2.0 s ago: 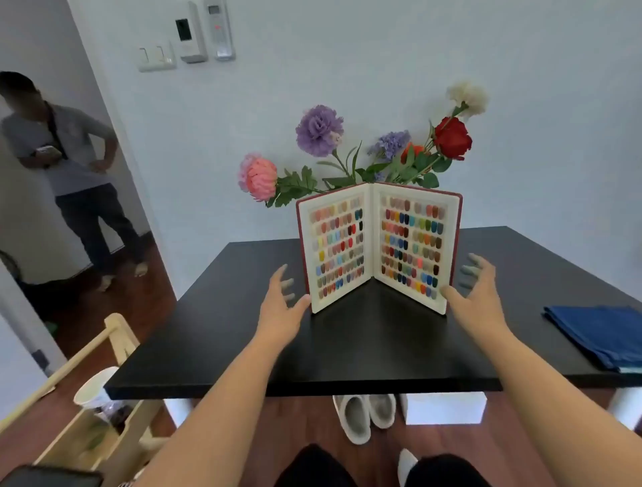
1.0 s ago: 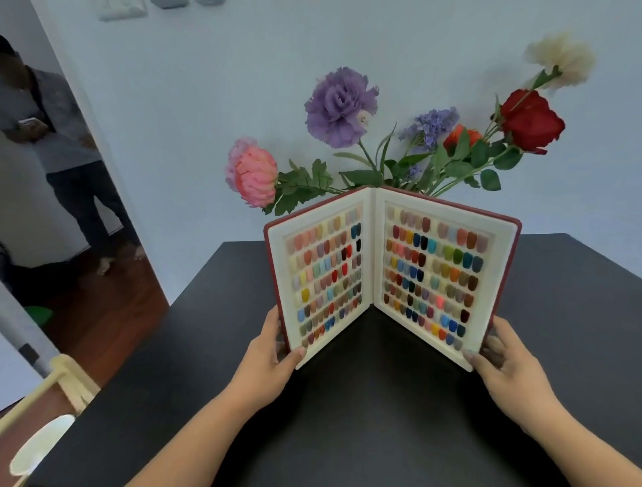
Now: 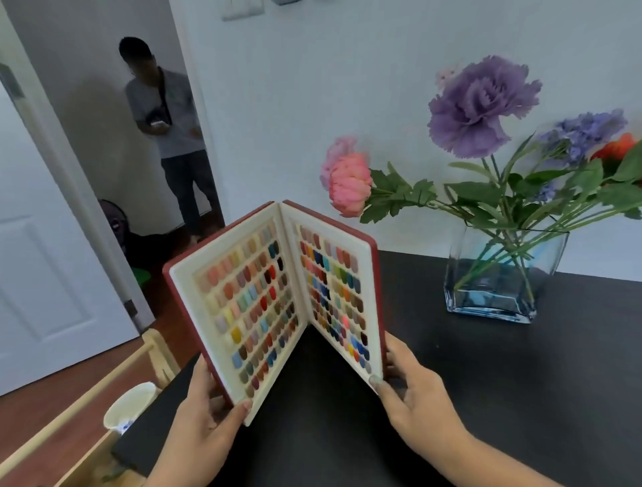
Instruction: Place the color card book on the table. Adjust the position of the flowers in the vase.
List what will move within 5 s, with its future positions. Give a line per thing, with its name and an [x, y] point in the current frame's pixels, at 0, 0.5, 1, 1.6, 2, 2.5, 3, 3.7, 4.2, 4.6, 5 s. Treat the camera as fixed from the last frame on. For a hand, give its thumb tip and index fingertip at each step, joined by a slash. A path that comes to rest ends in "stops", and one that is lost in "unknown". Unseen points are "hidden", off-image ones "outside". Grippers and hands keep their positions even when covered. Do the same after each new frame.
red-covered nail color card book: [289, 296] [244, 257] [257, 238] [306, 222] [339, 225] [353, 224] [356, 224] [356, 223] [361, 218] stops
left hand: [252, 407]/[225, 340] [235, 351]/[195, 303] [250, 327]/[214, 280] [277, 289]/[261, 249] [288, 276]/[284, 249] [300, 263]/[296, 247] [304, 257]/[299, 243] [304, 264]/[297, 249] [334, 274]/[323, 253] [413, 239]/[406, 221] [442, 213]/[433, 208]
right hand: [368, 384]/[371, 327] [313, 302]/[320, 261] [323, 266]/[329, 227] [370, 260]/[374, 234] [409, 266]/[413, 245] [417, 266]/[424, 244] [419, 263]/[427, 244] [419, 260]/[429, 247] [401, 284]/[411, 255] [511, 282]/[494, 271] [599, 262]/[591, 245]

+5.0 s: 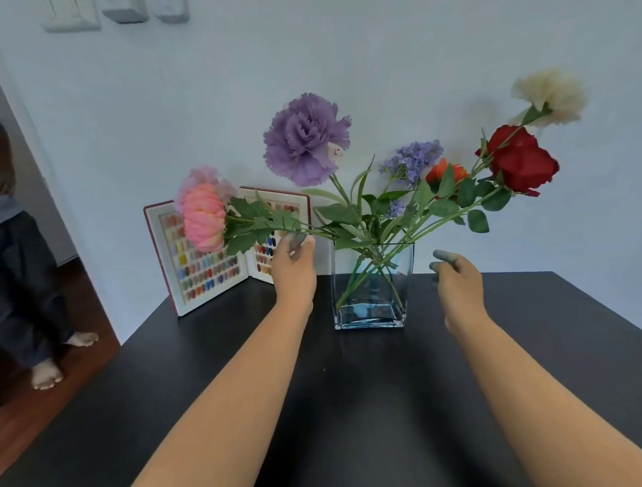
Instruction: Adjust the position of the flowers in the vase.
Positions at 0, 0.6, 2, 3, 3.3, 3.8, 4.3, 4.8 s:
purple carnation: [306, 139] [306, 139] [316, 134] [376, 81] [389, 90] [391, 39] outside outside
coral pink chrysanthemum: [204, 216] [216, 164] [279, 117] [259, 173] stops
cream carnation: [550, 97] [548, 99] [471, 46] [439, 85] [455, 88] [470, 77] [476, 81] [484, 78]
red rose: [522, 160] [515, 154] [468, 133] [449, 153] [454, 157] [461, 146] [459, 150] [464, 151]
orange flower: [445, 176] [445, 176] [454, 178] [463, 185] stops
left hand: [309, 237]/[302, 232] [312, 211]/[310, 219] [356, 221]/[346, 208] [371, 174]/[367, 181] [380, 182]/[373, 187] [377, 148]/[380, 150] [368, 116]/[375, 111] [371, 116]/[381, 115]
right hand: [437, 266]/[431, 252] [436, 214]/[441, 219] [411, 202]/[422, 205] [398, 210]/[399, 215] [400, 210]/[402, 216] [420, 204]/[423, 208] stops

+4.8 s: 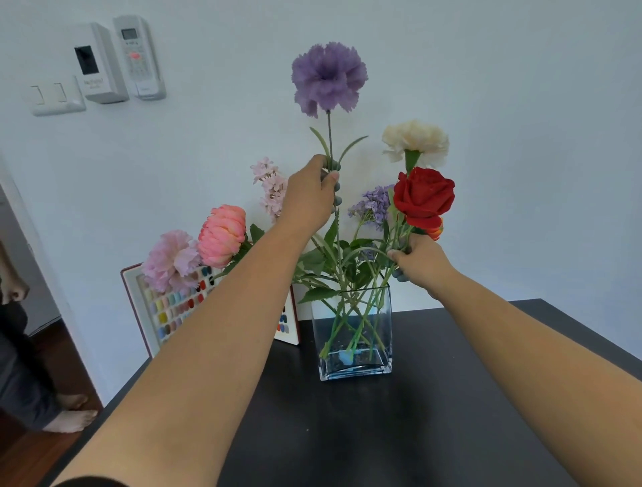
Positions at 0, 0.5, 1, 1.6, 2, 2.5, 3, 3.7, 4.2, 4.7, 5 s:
purple carnation: [329, 78] [341, 158] [344, 160] [352, 164] stops
cream carnation: [415, 142] [403, 143] [410, 147] [413, 156] [431, 176] [431, 176] [431, 176] [404, 167] [388, 174] [377, 170] [373, 170]
red rose: [423, 196] [424, 195] [434, 191] [395, 188] [390, 190] [379, 190] [375, 189] [373, 191] [356, 183] [343, 183] [342, 182]
red rose: hidden [432, 220] [435, 218] [415, 198] stops
orange flower: [432, 230] [436, 232] [428, 230] [418, 227] stops
left hand: [330, 172]/[339, 171] [346, 235]/[345, 236] [345, 246]/[338, 242] [376, 260]/[372, 251] [366, 259]/[366, 255] [369, 258]/[366, 258] [364, 256]/[359, 260] [367, 268]/[360, 265] [364, 268]/[354, 266] [358, 266]/[350, 269] [360, 264]/[349, 256]
right hand: [391, 250]/[395, 252] [384, 242]/[389, 246] [392, 243]/[403, 242] [383, 238]/[365, 236] [391, 240]/[380, 233] [390, 248]/[386, 233] [414, 243]/[402, 226] [380, 233]/[378, 205] [381, 243]/[361, 220] [389, 262]/[384, 264] [375, 267]/[389, 257]

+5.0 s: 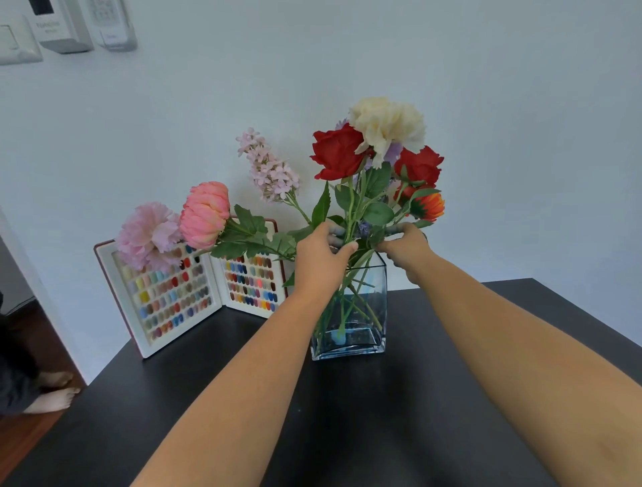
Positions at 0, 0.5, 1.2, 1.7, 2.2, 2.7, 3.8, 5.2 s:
coral pink chrysanthemum: [204, 214] [204, 214] [204, 214] [204, 214] [204, 214] [204, 214] [204, 214] [234, 147]
cream carnation: [386, 125] [373, 125] [372, 121] [342, 113] [338, 108] [351, 114] [392, 118] [387, 122]
red rose: [339, 152] [332, 152] [331, 150] [306, 150] [309, 148] [321, 156] [346, 151] [349, 150]
red rose: [418, 167] [409, 162] [463, 86] [388, 146] [393, 145] [407, 147] [432, 159] [420, 163]
left hand: [356, 241]/[344, 233] [352, 242]/[347, 240] [351, 238]/[346, 239] [344, 229]/[342, 235] [346, 230]/[344, 235] [351, 240]/[343, 236] [298, 261]/[304, 250] [298, 221]/[294, 222]
right hand: [371, 245]/[386, 235] [384, 224]/[377, 225] [409, 160]/[412, 166] [361, 215]/[359, 207] [364, 216]/[363, 207] [368, 228]/[371, 229] [358, 224]/[362, 218] [361, 225]/[364, 226]

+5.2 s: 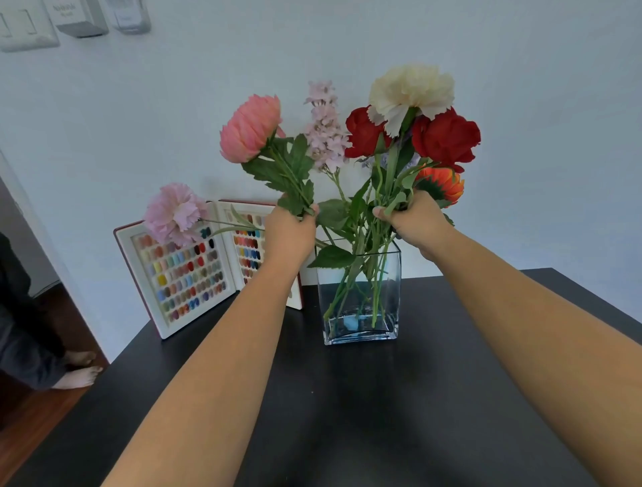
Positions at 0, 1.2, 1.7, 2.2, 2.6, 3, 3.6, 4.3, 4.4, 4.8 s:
coral pink chrysanthemum: [250, 129] outside outside [337, 15] [344, 52] [343, 106] [339, 109] [406, 115] stops
pale pink lilac sprig: [324, 128] [324, 128] [324, 128] [324, 128] [324, 128] [324, 128] [324, 128] [324, 128] [324, 128] [313, 138]
cream carnation: [411, 94] [415, 99] [418, 100] [417, 99] [417, 98] [419, 97] [425, 99] [478, 118] stops
red rose: [365, 133] [371, 133] [372, 134] [376, 133] [380, 138] [382, 133] [381, 125] [426, 148] stops
red rose: [445, 138] [446, 141] [449, 143] [449, 141] [449, 139] [446, 140] [469, 147] [493, 169] stops
orange flower: [439, 185] [441, 184] [442, 185] [444, 185] [443, 182] [443, 183] [446, 181] [456, 194] stops
left hand: [312, 205]/[308, 207] [259, 84]/[270, 81] [301, 124]/[305, 126] [354, 145]/[359, 144] [358, 166]/[362, 163] [366, 205]/[361, 208] [368, 228]/[360, 215] [373, 234]/[373, 229] [356, 222]/[354, 222] [346, 200]/[337, 196]
right hand: [376, 210]/[379, 211] [384, 210]/[387, 214] [386, 211]/[386, 215] [382, 211]/[385, 216] [382, 211]/[386, 216] [381, 214]/[387, 214] [403, 219]/[403, 208] [407, 241]/[422, 219] [406, 239]/[420, 220] [405, 232]/[402, 238]

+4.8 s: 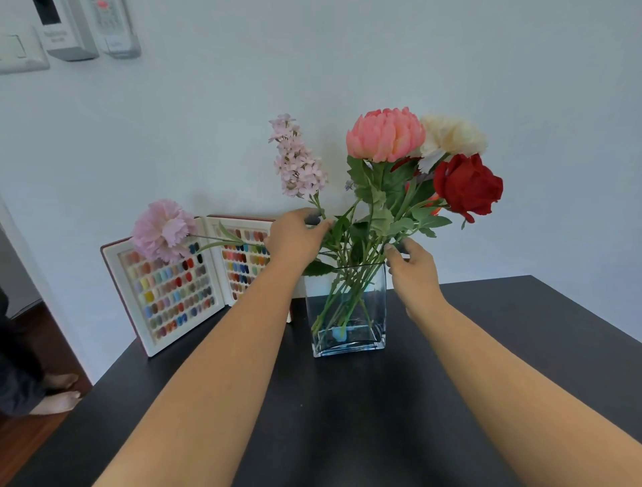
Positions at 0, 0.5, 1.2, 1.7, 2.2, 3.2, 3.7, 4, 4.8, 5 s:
coral pink chrysanthemum: [385, 136] [394, 144] [406, 147] [429, 150] [427, 148] [442, 170] stops
light pink carnation: [164, 231] [164, 231] [164, 231] [164, 231] [164, 231] [164, 231] [164, 231] [141, 221] outside outside
pale pink lilac sprig: [296, 158] [311, 138] [330, 137] [321, 110] [283, 73] [366, 154] stops
cream carnation: [451, 138] [458, 141] [460, 141] [458, 133] [459, 133] [436, 138] stops
red rose: [405, 166] hidden hidden [382, 157] [381, 156] [395, 161] stops
red rose: [467, 185] [473, 190] [466, 186] [464, 188] [462, 186] [470, 205] stops
left hand: [331, 215]/[323, 211] [334, 201]/[326, 209] [340, 204]/[333, 209] [320, 180]/[330, 179] [301, 155]/[312, 148] [330, 200]/[323, 204] [275, 248]/[271, 247] [258, 231]/[264, 225] [223, 120]/[232, 104] [214, 102]/[224, 84]
right hand: [388, 244]/[386, 250] [379, 248]/[383, 249] [362, 246]/[378, 244] [375, 248]/[393, 255] [373, 245]/[394, 252] [372, 264]/[381, 248] [371, 260]/[379, 256] [372, 258]/[381, 263] [374, 256]/[377, 253] [374, 257]/[375, 250]

